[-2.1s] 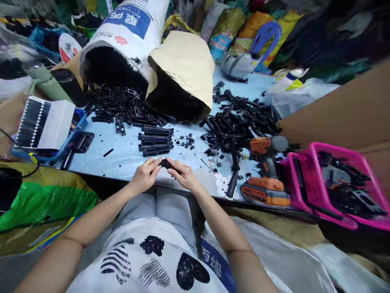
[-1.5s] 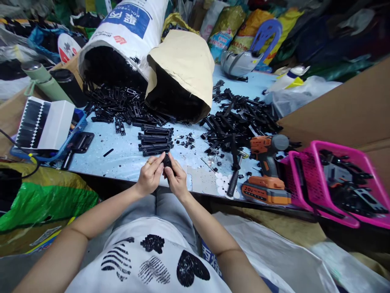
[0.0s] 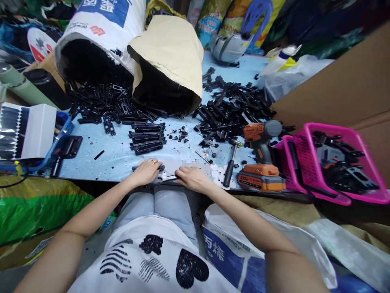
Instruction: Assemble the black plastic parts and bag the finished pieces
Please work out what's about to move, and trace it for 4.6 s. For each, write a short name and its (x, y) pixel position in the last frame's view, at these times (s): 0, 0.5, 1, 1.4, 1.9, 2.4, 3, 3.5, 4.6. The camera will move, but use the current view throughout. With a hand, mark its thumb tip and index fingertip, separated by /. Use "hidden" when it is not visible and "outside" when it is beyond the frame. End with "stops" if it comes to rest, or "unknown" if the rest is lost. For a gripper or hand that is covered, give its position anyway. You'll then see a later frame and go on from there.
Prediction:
black plastic hinged piece: (158, 168) (158, 169) (156, 168) (154, 164) (151, 165) (145, 167) stops
black plastic forked strut: (172, 177) (170, 176) (168, 172) (168, 167) (168, 169) (163, 163) (167, 172) (169, 171) (169, 182)
left hand: (159, 170)/(163, 165) (166, 184)/(162, 166) (165, 180)/(160, 162) (163, 176)/(159, 159) (146, 186)/(148, 168) (138, 168)/(138, 163) (144, 172)/(138, 155) (183, 191)/(181, 168) (140, 167)/(138, 166)
right hand: (176, 179)/(179, 174) (171, 179)/(176, 176) (171, 176)/(175, 171) (170, 171)/(174, 165) (172, 169)/(176, 169) (164, 161)/(169, 168) (175, 162)/(179, 156) (231, 167)/(236, 162) (205, 173)/(210, 165)

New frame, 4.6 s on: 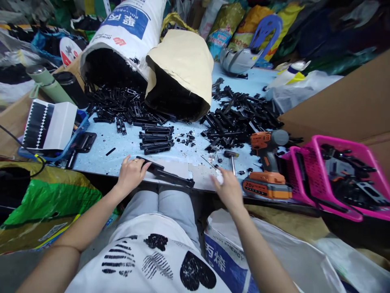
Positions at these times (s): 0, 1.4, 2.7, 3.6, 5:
black plastic hinged piece: (152, 166) (161, 170) (161, 170) (159, 170) (165, 186)
black plastic forked strut: (178, 179) (181, 174) (189, 170) (182, 173) (180, 188)
small hammer with black handle: (233, 166) (230, 157) stops
left hand: (150, 164)/(147, 163) (170, 150)/(170, 142) (154, 134)/(154, 129) (151, 174)/(154, 166) (165, 179)/(155, 181)
right hand: (211, 175)/(216, 168) (184, 177)/(185, 172) (191, 129)/(191, 130) (177, 171)/(174, 167) (183, 194)/(190, 188)

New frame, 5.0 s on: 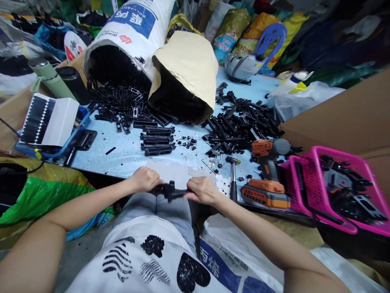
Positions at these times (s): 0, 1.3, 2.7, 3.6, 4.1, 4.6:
black plastic hinged piece: (165, 190) (154, 157) stops
black plastic hinged piece: hidden (172, 114) (174, 163) (167, 173) (174, 176) (180, 173)
left hand: (165, 182)/(155, 183) (131, 120)/(127, 120) (169, 168)/(171, 158) (165, 178)/(154, 158) (165, 186)/(164, 186) (173, 192)/(173, 181)
right hand: (183, 199)/(190, 193) (174, 121)/(176, 114) (175, 171)/(174, 156) (226, 137)/(222, 137) (179, 183)/(172, 172) (186, 181)/(181, 174)

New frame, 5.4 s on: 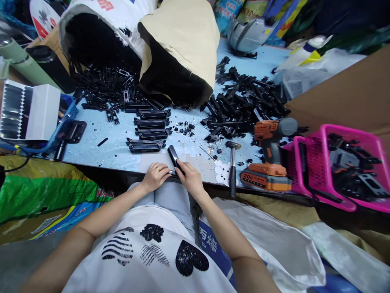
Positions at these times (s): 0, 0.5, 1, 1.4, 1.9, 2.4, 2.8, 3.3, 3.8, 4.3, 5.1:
left hand: (171, 175)/(171, 172) (171, 174)/(166, 174) (170, 174)/(169, 174) (170, 174)/(168, 174) (169, 174)/(168, 176) (167, 175)/(165, 179) (169, 175)/(169, 176) (168, 174)/(167, 169) (168, 174)/(166, 171) (166, 170)/(168, 172) (172, 177)/(175, 176)
right hand: (177, 168)/(177, 160) (175, 169)/(175, 160) (175, 169)/(175, 160) (175, 169)/(175, 160) (175, 169)/(175, 160) (175, 169)/(174, 160) (175, 169)/(174, 160) (175, 169)/(175, 160) (175, 169)/(175, 160) (172, 171)/(177, 160) (188, 165)/(183, 159)

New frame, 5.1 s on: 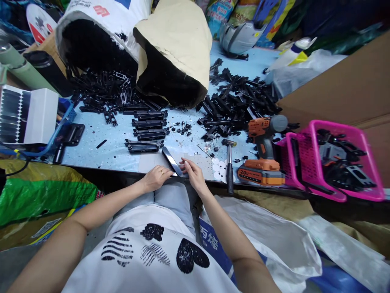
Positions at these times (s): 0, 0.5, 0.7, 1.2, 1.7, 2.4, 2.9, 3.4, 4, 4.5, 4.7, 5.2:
black plastic hinged piece: (173, 163) (172, 162) (167, 158) (166, 162) (172, 162) (165, 163) (161, 163) (162, 165) (169, 162) (164, 162) stops
black plastic forked strut: hidden hidden hidden hidden hidden hidden hidden (176, 168) (186, 165) (193, 168) stops
left hand: (171, 175)/(173, 174) (176, 177)/(177, 178) (172, 172)/(176, 171) (171, 177)/(173, 177) (165, 161)/(175, 167) (150, 158)/(150, 150) (154, 161)/(162, 158) (172, 174)/(169, 158) (180, 164)/(180, 151) (180, 122)/(181, 121) (174, 121)/(176, 120) (169, 102)/(171, 101)
right hand: (186, 163)/(180, 158) (181, 154)/(172, 161) (182, 164)/(174, 168) (173, 172)/(175, 176) (181, 171)/(175, 154) (181, 153)/(178, 141) (218, 123)/(219, 121) (175, 173)/(180, 169) (182, 169)/(184, 165) (197, 133)/(194, 129) (193, 125)/(190, 123) (192, 125)/(189, 121)

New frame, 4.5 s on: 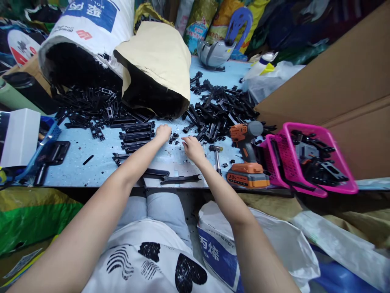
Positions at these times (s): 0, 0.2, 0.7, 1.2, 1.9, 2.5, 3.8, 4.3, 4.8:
black plastic hinged piece: (155, 173) (155, 173) (155, 173) (154, 174) (151, 173) (154, 173) (147, 173) (161, 173) (165, 175)
black plastic forked strut: (181, 179) (181, 179) (181, 179) (181, 179) (181, 179) (181, 179) (181, 179) (165, 184) (169, 180)
left hand: (166, 132)/(168, 132) (161, 132)/(163, 130) (154, 115)/(156, 113) (153, 143)/(153, 141) (137, 168)/(141, 167) (138, 170)/(142, 166) (146, 180)/(142, 185) (157, 183)/(153, 173) (165, 185)/(163, 174)
right hand: (183, 142)/(181, 139) (179, 134)/(177, 133) (178, 135)/(175, 132) (173, 167)/(172, 169) (155, 177)/(156, 172) (193, 215)/(191, 212) (140, 174)/(134, 167) (165, 179)/(163, 167) (171, 183)/(166, 172)

